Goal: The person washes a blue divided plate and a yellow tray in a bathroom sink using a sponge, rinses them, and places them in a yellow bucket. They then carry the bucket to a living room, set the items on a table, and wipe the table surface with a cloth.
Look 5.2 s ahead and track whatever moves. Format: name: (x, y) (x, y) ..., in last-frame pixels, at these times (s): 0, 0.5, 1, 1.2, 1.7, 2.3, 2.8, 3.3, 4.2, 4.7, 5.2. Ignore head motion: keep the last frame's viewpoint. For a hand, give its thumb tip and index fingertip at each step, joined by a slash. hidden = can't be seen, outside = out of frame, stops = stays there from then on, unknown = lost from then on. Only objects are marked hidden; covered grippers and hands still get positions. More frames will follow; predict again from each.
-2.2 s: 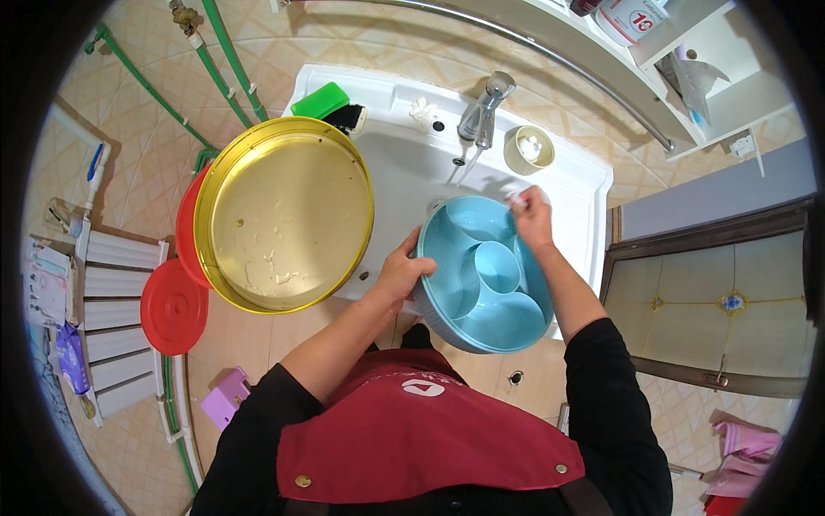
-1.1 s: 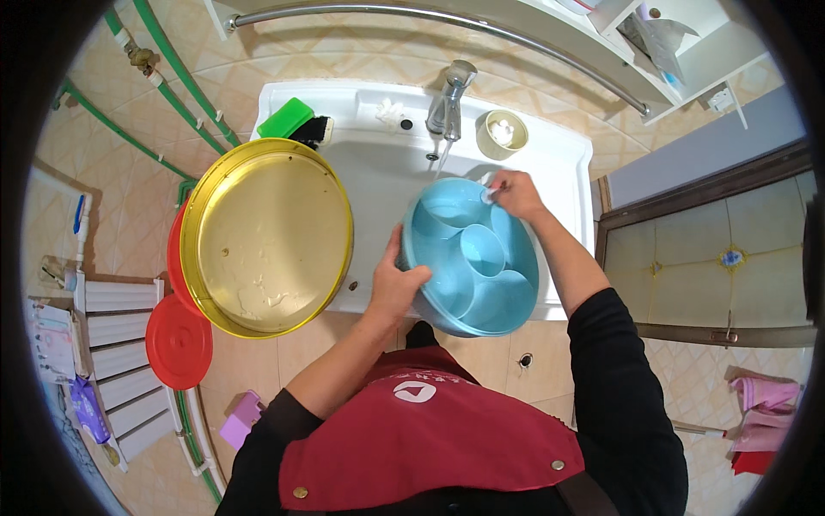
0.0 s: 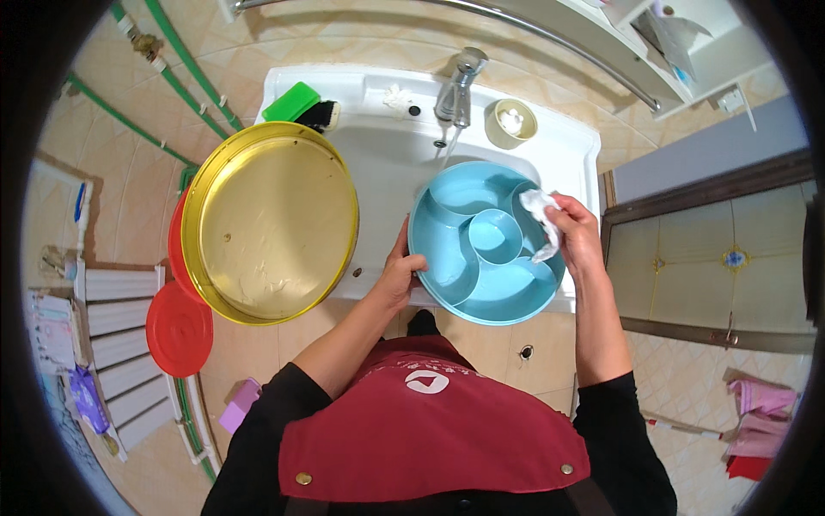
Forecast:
blue divided plate: (489, 241) (516, 236) (488, 195) (472, 192) (525, 194) (322, 176) (282, 206) (262, 214) stops
small white cloth: (543, 219) (588, 272) (537, 165) (512, 150) (537, 222) (549, 264) (534, 265) (599, 203) (576, 221) stops
left hand: (424, 265)/(419, 218) (436, 255)/(462, 254) (480, 250)/(504, 265) (470, 243)/(508, 262) (442, 239)/(454, 229) (243, 244)/(251, 230) (227, 258)/(213, 238) (251, 256)/(239, 214) (308, 312)/(299, 273) (311, 277)/(303, 240) (303, 314)/(292, 280)
right hand: (547, 210)/(545, 200) (602, 229)/(598, 214) (521, 177)/(530, 139) (488, 176)/(494, 135) (604, 225)/(592, 215) (556, 242)/(550, 227) (542, 244)/(534, 227) (597, 204)/(603, 188) (435, 204)/(429, 194) (459, 170)/(455, 160) (434, 205)/(425, 191)

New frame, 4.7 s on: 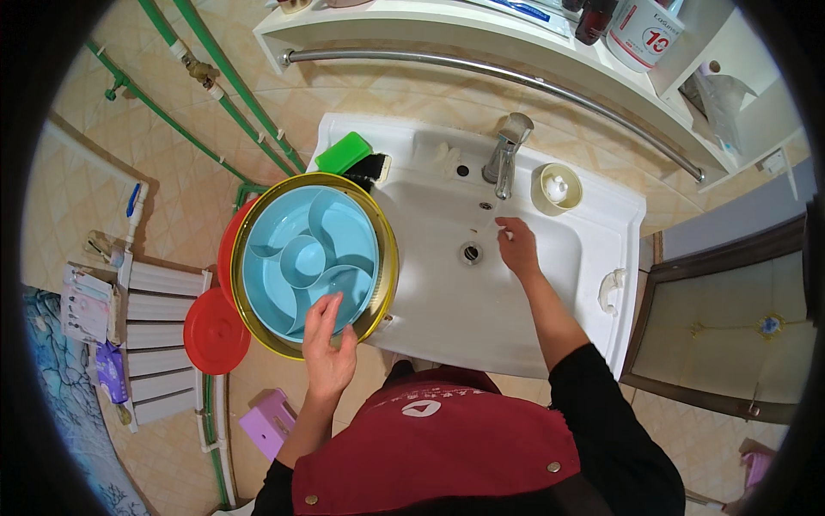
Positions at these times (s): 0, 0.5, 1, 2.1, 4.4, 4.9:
left hand: (345, 329)/(340, 296) (333, 358)/(327, 329) (347, 316)/(341, 285) (323, 415)/(365, 394) unknown
right hand: (502, 233)/(499, 223) (476, 262)/(470, 247) (531, 193)/(537, 167) (536, 327)/(538, 301) unknown

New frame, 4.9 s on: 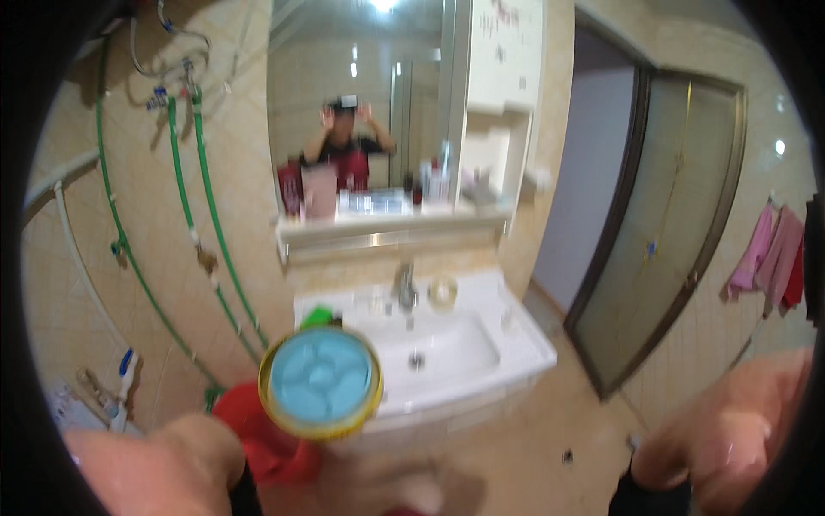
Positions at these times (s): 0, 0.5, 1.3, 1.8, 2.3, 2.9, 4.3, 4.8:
blue divided plate: (321, 377) (321, 377) (302, 390) (317, 406) (484, 504) hidden (618, 459) (605, 364)
round yellow metal tray: (321, 382) (321, 382) (303, 398) (305, 398) (480, 495) hidden (611, 457) (596, 362)
right hand: (710, 241)/(756, 132) (546, 459)/(546, 436) (345, 399)/(375, 387) (369, 428)/(382, 410) outside outside (600, 495)/(599, 493) (608, 402)/(610, 395)

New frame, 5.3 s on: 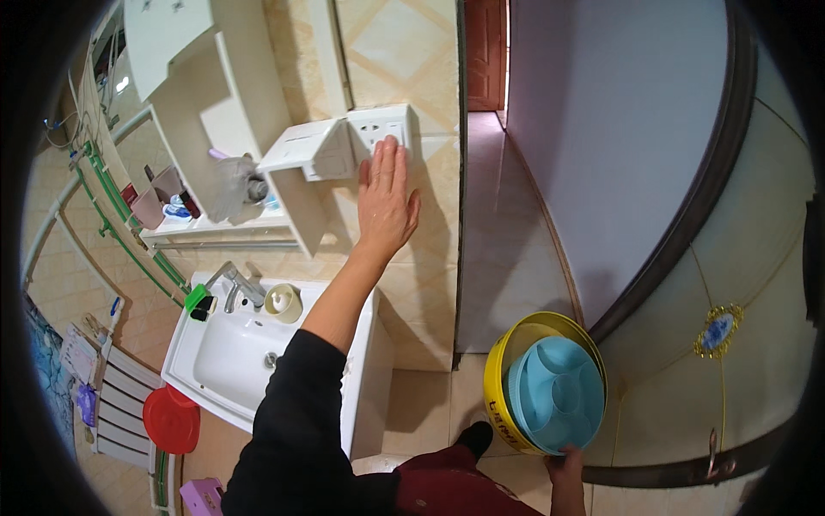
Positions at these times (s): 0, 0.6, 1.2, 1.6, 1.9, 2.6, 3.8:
blue divided plate: (557, 395) (579, 295) (555, 239) (540, 189) (541, 164) (494, 117) (492, 90)
round yellow metal tray: (545, 383) (567, 290) (547, 238) (533, 189) (535, 163) (489, 117) (488, 90)
left hand: (413, 192)/(403, 148) (444, 277)/(446, 253) (495, 258)/(492, 245) (447, 220)/(440, 219) (468, 151)/(465, 149) (417, 194)/(416, 196) (436, 126)/(433, 128)
right hand: (561, 448)/(560, 435) (598, 328)/(590, 330) (579, 259)/(577, 259) (556, 198)/(555, 202) (552, 181)/(554, 177) (506, 120)/(505, 124) (498, 91)/(498, 94)

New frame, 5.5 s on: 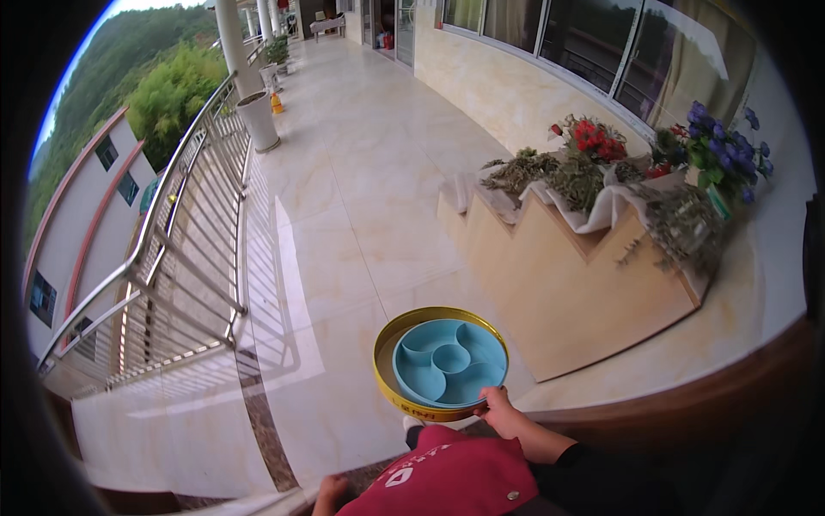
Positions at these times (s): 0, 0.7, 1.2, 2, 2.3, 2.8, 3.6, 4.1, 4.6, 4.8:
blue divided plate: (450, 362) (427, 194) (374, 132) (368, 80) (358, 72) (361, 59) (360, 51) (371, 46) stops
round yellow metal tray: (441, 364) (419, 194) (368, 133) (364, 80) (354, 72) (358, 59) (357, 51) (369, 46) stops
left hand: (349, 477)/(348, 474) (294, 274)/(295, 276) (334, 136)/(333, 149) (346, 86)/(346, 88) (341, 79)/(340, 81) (346, 64)/(345, 66) (351, 54)/(348, 56) (359, 50)/(360, 51) stops
right hand: (486, 392)/(494, 382) (445, 215)/(446, 216) (392, 137)/(393, 137) (379, 84)/(383, 84) (370, 74)/(373, 75) (372, 61)/(375, 61) (369, 51)/(371, 52) (377, 46)/(380, 46) stops

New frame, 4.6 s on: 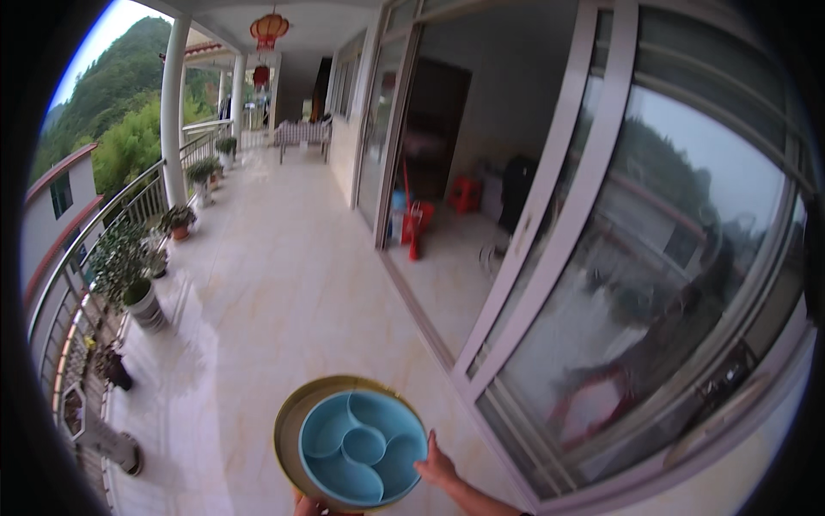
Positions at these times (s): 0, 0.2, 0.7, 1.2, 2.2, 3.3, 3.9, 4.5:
blue divided plate: (363, 448) (368, 381) (420, 298) (405, 232) (467, 219) (559, 255) (604, 267) (625, 267)
round yellow metal tray: (351, 442) (357, 374) (411, 294) (401, 230) (466, 217) (559, 255) (603, 267) (621, 265)
left hand: (321, 490)/(317, 480) (323, 419)/(327, 418) (378, 296)/(380, 296) (380, 239)/(380, 239) (442, 216)/(444, 219) (542, 244)/(546, 249) (589, 251)/(590, 254) (612, 246)/(606, 250)
right hand: (414, 463)/(436, 430) (414, 401)/(433, 374) (445, 322)/(463, 311) (432, 243)/(439, 232) (482, 220)/(484, 229) (562, 261)/(562, 269) (606, 282)/(606, 287) (632, 271)/(631, 274)

